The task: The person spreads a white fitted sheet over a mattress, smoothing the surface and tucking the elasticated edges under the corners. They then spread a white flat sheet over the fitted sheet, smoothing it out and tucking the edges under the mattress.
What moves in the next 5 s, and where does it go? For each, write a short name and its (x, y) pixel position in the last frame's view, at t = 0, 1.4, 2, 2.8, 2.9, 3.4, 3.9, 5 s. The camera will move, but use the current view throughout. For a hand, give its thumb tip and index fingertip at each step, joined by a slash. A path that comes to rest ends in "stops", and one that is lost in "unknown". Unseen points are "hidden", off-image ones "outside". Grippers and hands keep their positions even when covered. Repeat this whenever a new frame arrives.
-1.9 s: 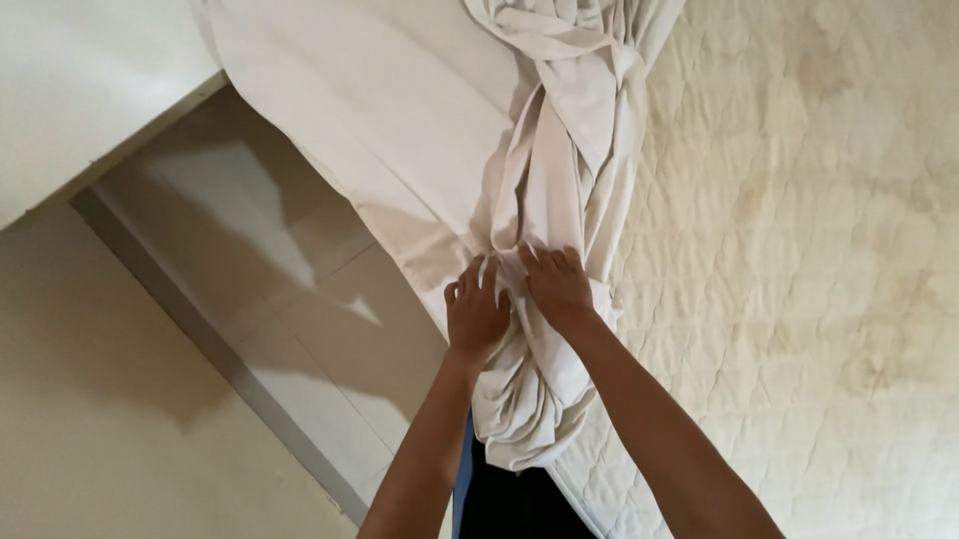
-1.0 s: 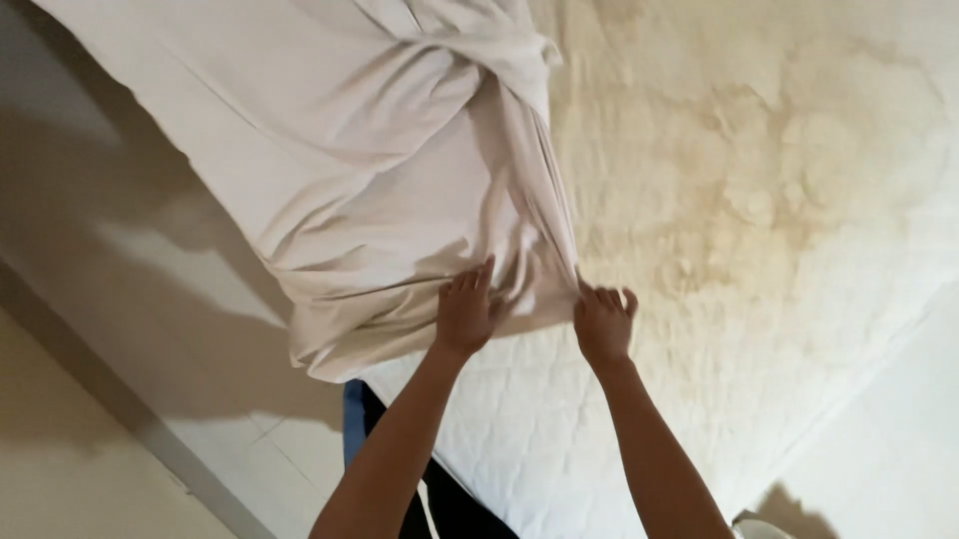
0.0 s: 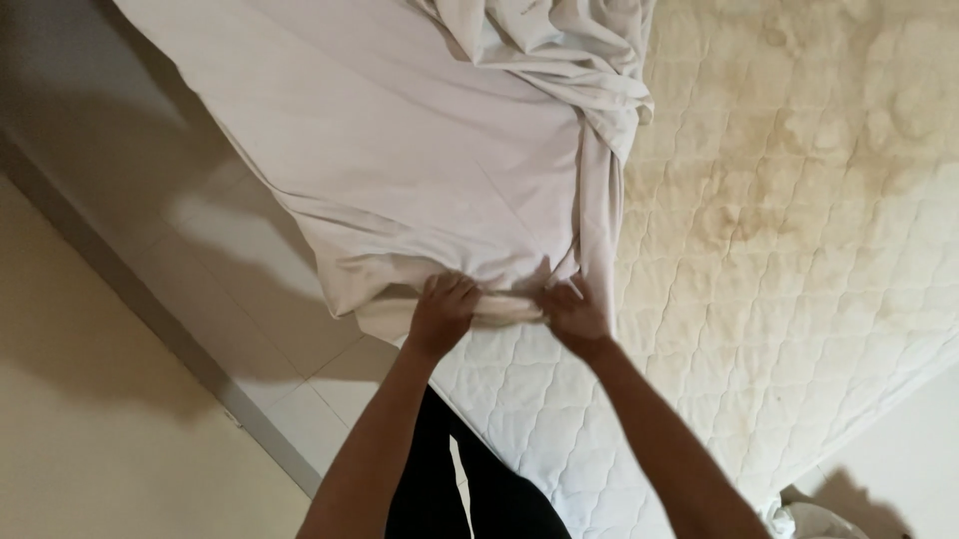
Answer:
white fitted sheet: (442, 150) (385, 72) (365, 38) (407, 86) (407, 81) (402, 75) (384, 61) (348, 89)
left hand: (469, 306)/(476, 291) (314, 209)/(319, 190) (349, 187)/(348, 175) (375, 192)/(316, 140) (379, 198)/(321, 144) (409, 258)/(395, 221) (270, 241)/(249, 221) (296, 306)/(292, 297)
right hand: (545, 311)/(535, 295) (431, 265)/(427, 257) (405, 184)/(404, 153) (470, 214)/(463, 208) (478, 254)/(466, 243) (465, 265)/(456, 244) (379, 225)/(361, 209) (329, 312)/(324, 291)

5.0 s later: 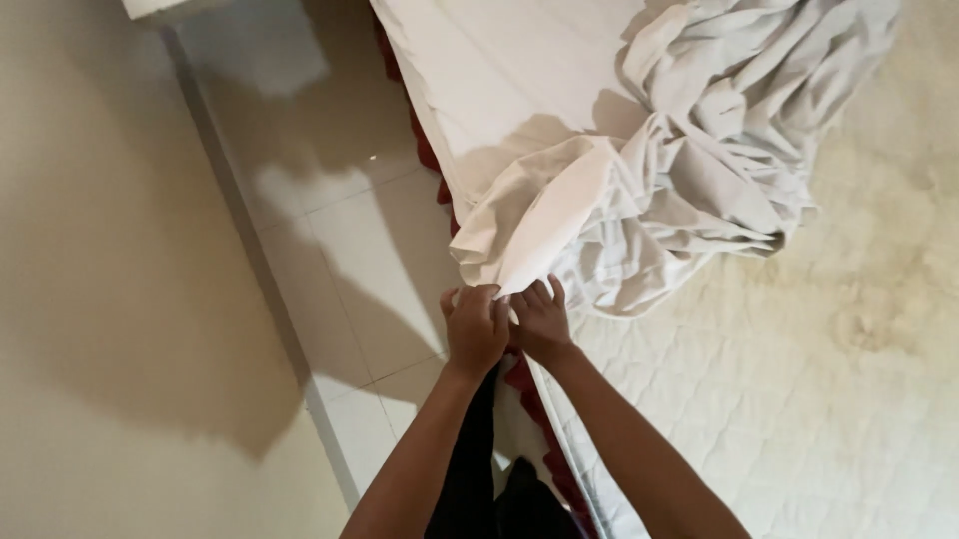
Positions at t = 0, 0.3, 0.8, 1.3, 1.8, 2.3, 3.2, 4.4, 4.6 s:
white fitted sheet: (607, 135) (634, 182) (686, 321) outside outside outside (715, 531) (700, 493) (701, 501)
left hand: (502, 298)/(497, 290) (574, 396)/(568, 381) outside outside outside outside outside outside outside
right hand: (503, 314)/(506, 293) (577, 400)/(574, 379) outside outside outside outside outside outside outside

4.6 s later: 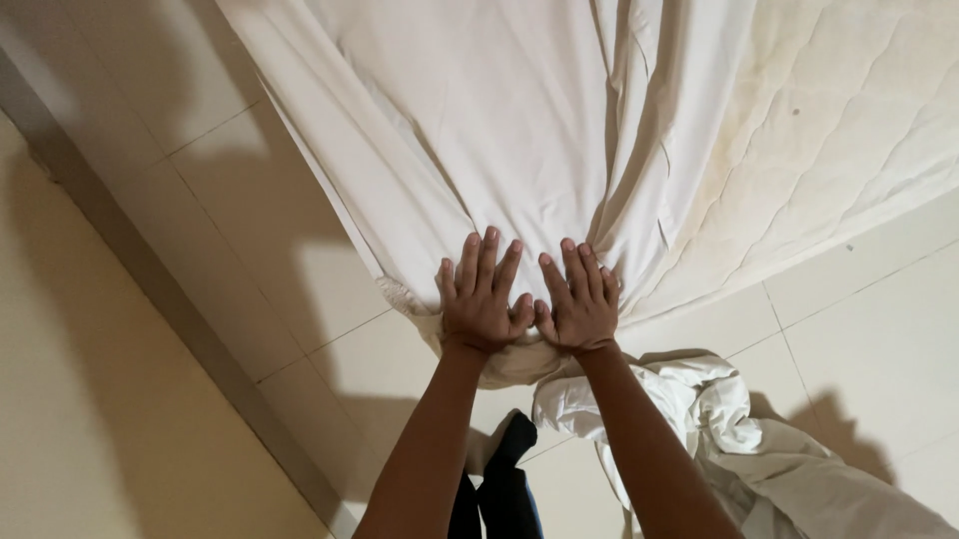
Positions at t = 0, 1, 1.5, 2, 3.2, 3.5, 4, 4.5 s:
white fitted sheet: (506, 138) (507, 189) (509, 196) (492, 215) (505, 172) (496, 159) (503, 170) (517, 167)
left hand: (527, 289)/(514, 239) (520, 296)/(508, 262) (518, 305)/(505, 298) (505, 361)/(487, 357) (532, 366)/(535, 361) (515, 359)/(523, 353) (480, 351)/(472, 352) (481, 338)/(481, 337)
right hand: (541, 293)/(547, 250) (559, 319)/(560, 306) (530, 331)/(554, 314) (513, 356)/(516, 350) (580, 364)/(576, 366) (544, 348)/(541, 350) (517, 349)/(513, 351) (522, 345)/(515, 349)

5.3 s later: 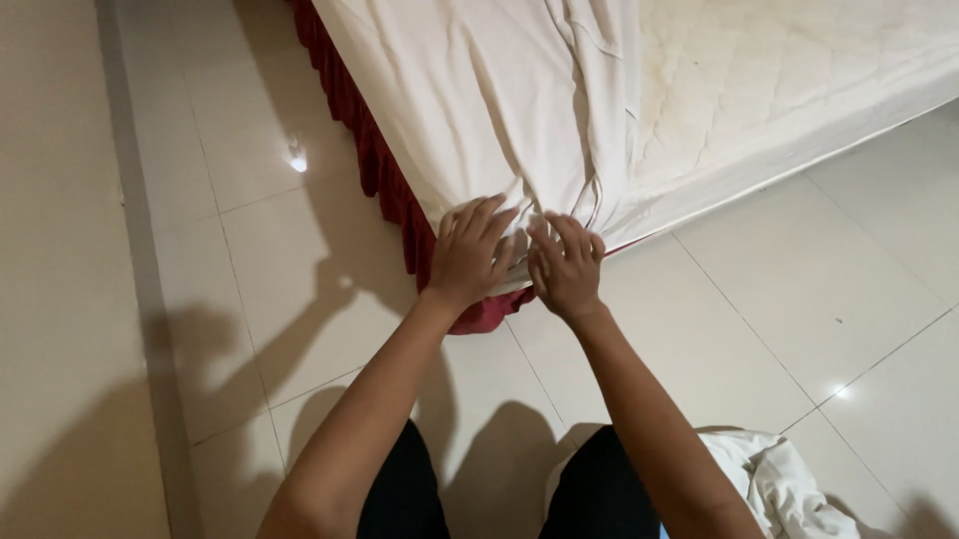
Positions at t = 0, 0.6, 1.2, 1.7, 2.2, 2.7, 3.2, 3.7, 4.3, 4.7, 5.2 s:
white fitted sheet: (494, 112) (488, 81) (515, 135) (515, 135) (515, 135) (515, 135) (515, 135) (526, 159) (537, 161) (537, 185) (534, 203)
left hand: (509, 241)/(512, 211) (529, 184)/(514, 134) (527, 125)/(512, 84) (521, 131)/(511, 104) (522, 135)/(511, 110) (521, 117)/(511, 93) (554, 153)/(540, 138) (592, 173)/(580, 182) (591, 257)/(577, 232) (550, 279)/(546, 254) (545, 304)/(541, 277)
right hand: (534, 253)/(533, 226) (544, 190)/(557, 143) (542, 130)/(549, 99) (544, 152)/(548, 130) (545, 154)/(549, 132) (557, 126)/(555, 114) (601, 132)/(585, 113) (620, 151)/(612, 141) (664, 190)/(659, 165) (596, 261)/(582, 246) (577, 284)/(568, 266)

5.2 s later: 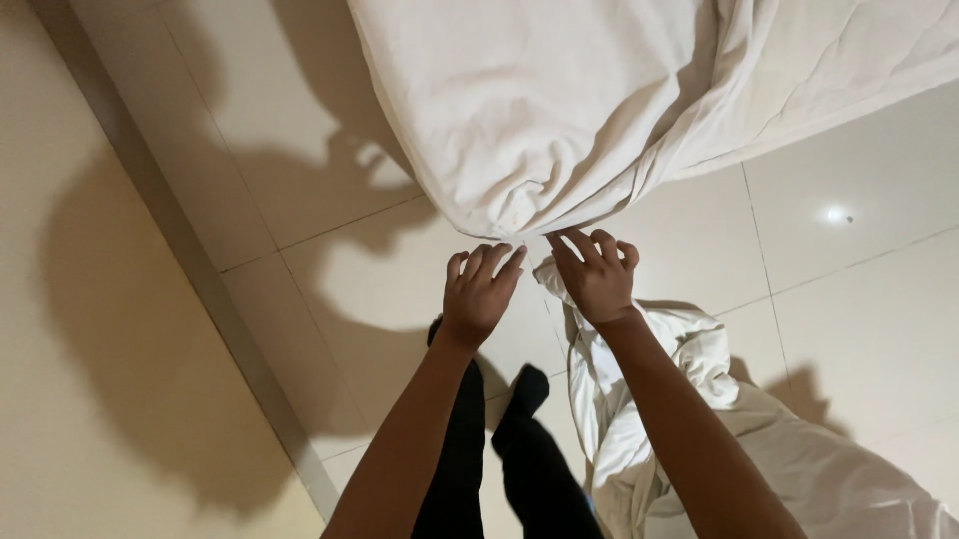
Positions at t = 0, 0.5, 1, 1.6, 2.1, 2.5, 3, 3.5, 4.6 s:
white fitted sheet: (547, 90) (544, 101) (552, 62) (551, 64) (538, 34) (549, 29) (562, 42) (538, 44) (537, 42)
left hand: (521, 273)/(522, 249) (520, 243)/(522, 227) (519, 235)/(520, 233) (487, 247)/(490, 240) (481, 258)/(486, 249) (491, 236)/(498, 231) (505, 218)/(508, 212) (532, 245)/(534, 232) (523, 247)/(532, 238)
right hand: (560, 249)/(555, 232) (554, 225)/(547, 225) (550, 221)/(542, 225) (573, 259)/(568, 265) (523, 253)/(521, 249) (526, 223)/(520, 228) (528, 211)/(526, 213) (562, 219)/(549, 217) (567, 230)/(558, 228)

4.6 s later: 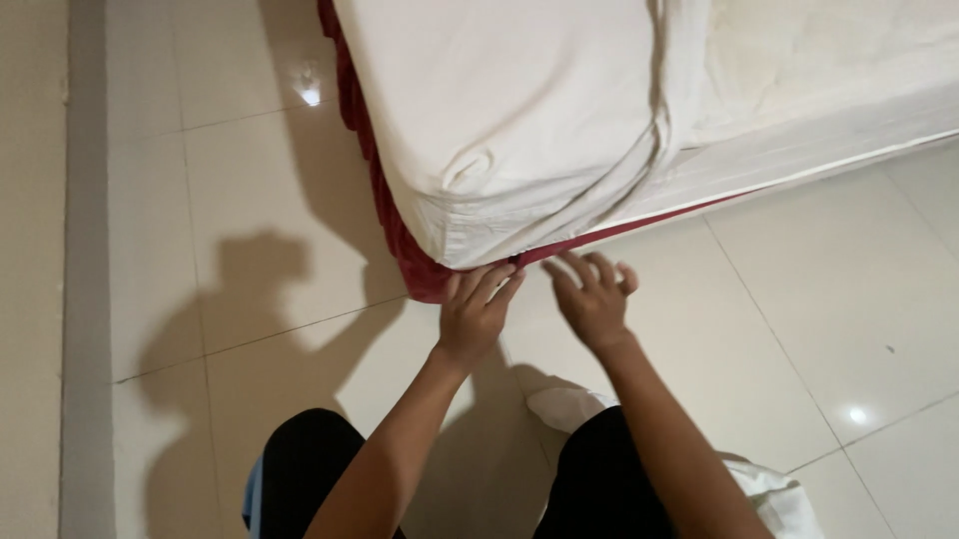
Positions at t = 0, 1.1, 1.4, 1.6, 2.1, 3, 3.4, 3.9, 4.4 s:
white fitted sheet: (517, 112) (530, 122) (522, 74) stops
left hand: (506, 288)/(517, 271) (517, 280)/(522, 266) (495, 250)/(504, 223) (495, 144)/(494, 86) (490, 4)/outside outside outside outside outside
right hand: (561, 268)/(549, 263) (552, 275)/(547, 276) (524, 241)/(523, 216) (553, 156)/(558, 107) (518, 7)/outside (525, 8)/outside (497, 21)/outside (488, 41)/outside (521, 39)/outside

